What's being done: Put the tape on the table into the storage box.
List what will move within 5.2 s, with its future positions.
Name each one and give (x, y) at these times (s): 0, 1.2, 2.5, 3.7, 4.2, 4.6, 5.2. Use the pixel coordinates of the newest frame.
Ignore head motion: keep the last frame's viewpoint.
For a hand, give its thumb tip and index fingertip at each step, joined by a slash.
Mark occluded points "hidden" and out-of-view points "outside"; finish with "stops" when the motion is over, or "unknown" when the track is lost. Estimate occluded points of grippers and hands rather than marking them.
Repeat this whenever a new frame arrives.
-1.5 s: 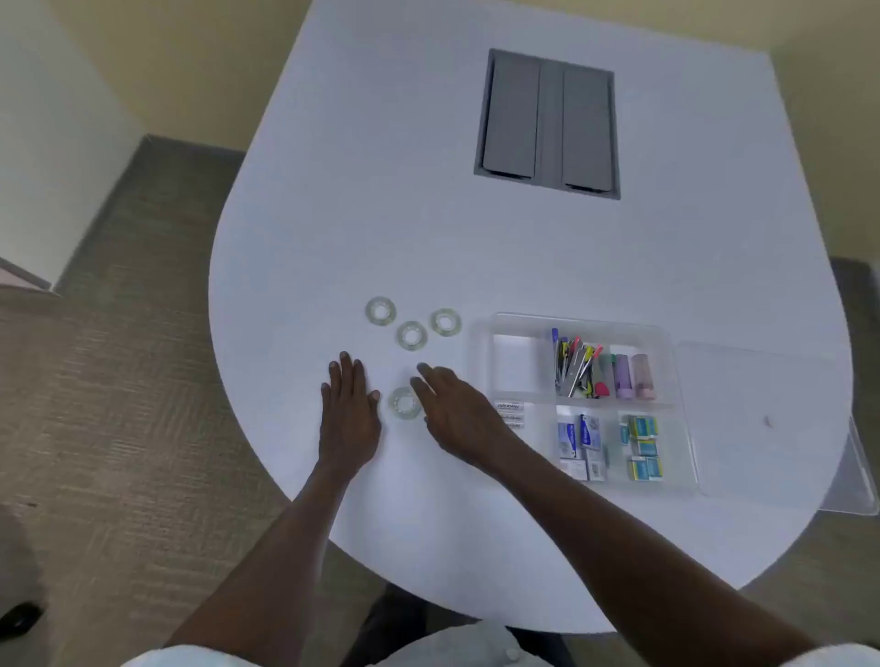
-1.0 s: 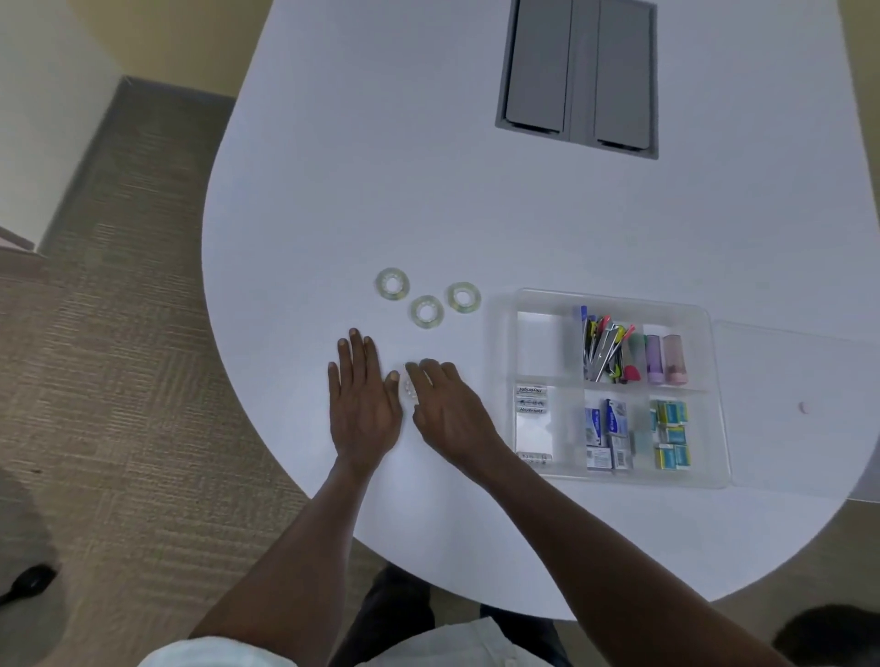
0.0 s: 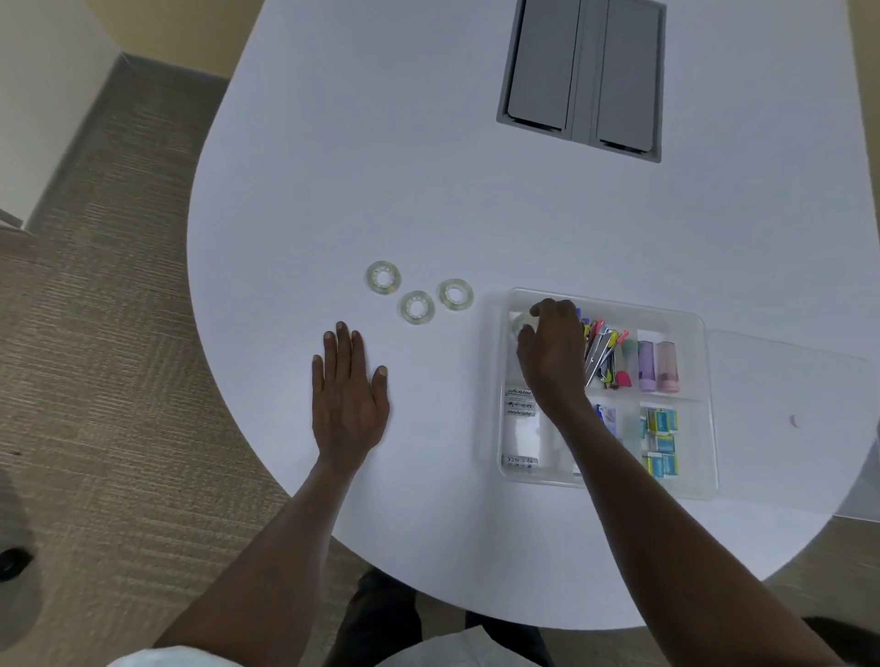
clear tape roll: (417, 308) (518, 308) hidden (520, 359) stops
clear tape roll: (455, 294) (455, 294) (453, 294) (530, 327) stops
right hand: (534, 335)/(536, 321) (508, 327)/(527, 290) (472, 310)/(457, 285) (532, 343)/(544, 317) (525, 339)/(542, 311) stops

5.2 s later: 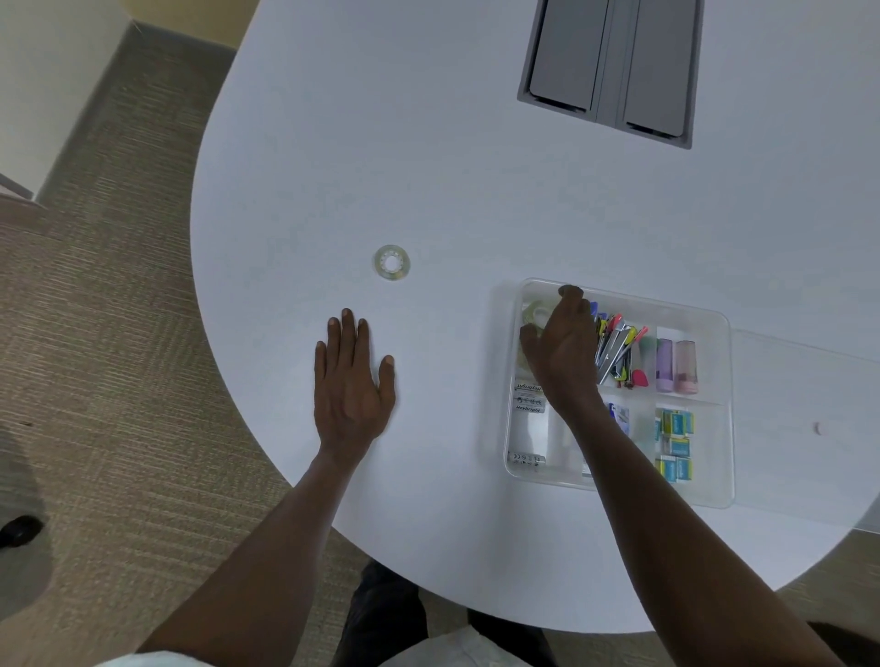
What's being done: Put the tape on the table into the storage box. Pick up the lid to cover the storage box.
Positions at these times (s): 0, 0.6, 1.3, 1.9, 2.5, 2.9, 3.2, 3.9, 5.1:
clear tape roll: (392, 263) (392, 263) (413, 277) (554, 342) (535, 350) stops
left hand: (382, 358)/(356, 324) (382, 357)/(355, 324) (380, 358)/(355, 324) (381, 359)/(355, 325) (380, 359)/(355, 325) (381, 359)/(356, 324) (381, 359)/(356, 324) (386, 360)/(358, 329) (717, 417)/(707, 371)
right hand: (537, 330)/(558, 299) (417, 299)/(410, 254) (421, 292)/(402, 259) (543, 348)/(569, 335) (513, 370)/(564, 332) (521, 360)/(570, 315) (531, 358)/(573, 310) (550, 365)/(564, 340) (782, 458)/(783, 462)

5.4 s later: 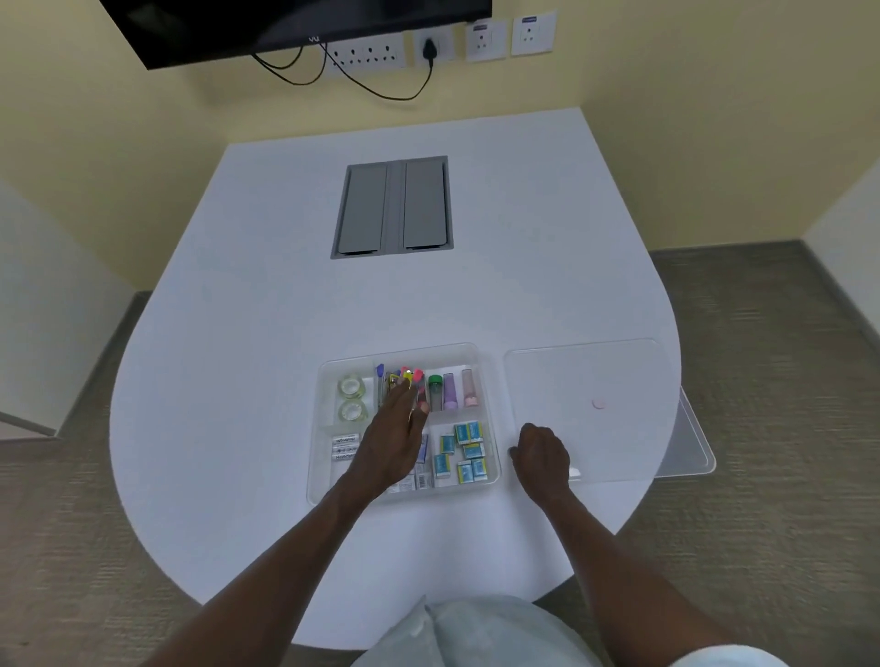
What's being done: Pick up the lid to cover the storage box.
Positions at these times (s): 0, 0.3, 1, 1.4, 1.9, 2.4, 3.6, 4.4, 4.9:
clear plastic lid with red dot: (595, 407) (595, 406) (532, 331) (410, 267) (370, 292) (394, 383) (392, 418) stops
left hand: (422, 406)/(422, 378) (421, 406)/(423, 379) (384, 378)/(386, 363) (350, 334)/(354, 323) (295, 344)/(305, 346) (304, 427)/(305, 408) (358, 489)/(316, 441) (374, 477)/(320, 444) (368, 429)/(317, 407)
right hand: (519, 468)/(524, 463) (527, 464)/(523, 462) (527, 377)/(520, 372) (451, 314)/(456, 326) (434, 315)/(450, 312) (485, 419)/(492, 425) (426, 477)/(479, 428) (415, 466)/(473, 425) (418, 424)/(473, 390)

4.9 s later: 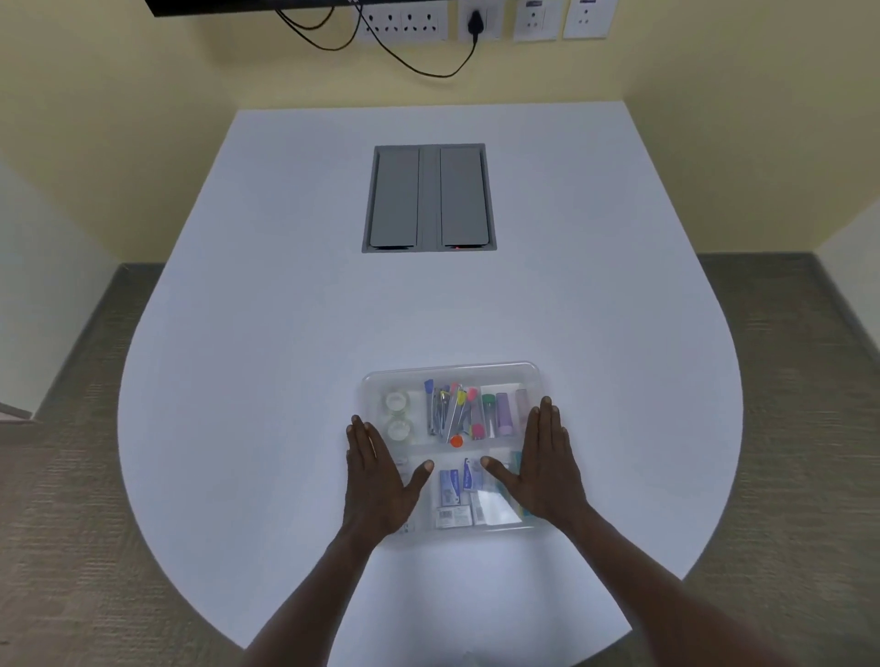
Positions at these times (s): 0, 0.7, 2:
left hand: (432, 462)/(364, 428) (448, 429)/(395, 366) (429, 378)/(397, 337)
right hand: (486, 457)/(535, 416) (471, 436)/(496, 362) (500, 364)/(523, 328)

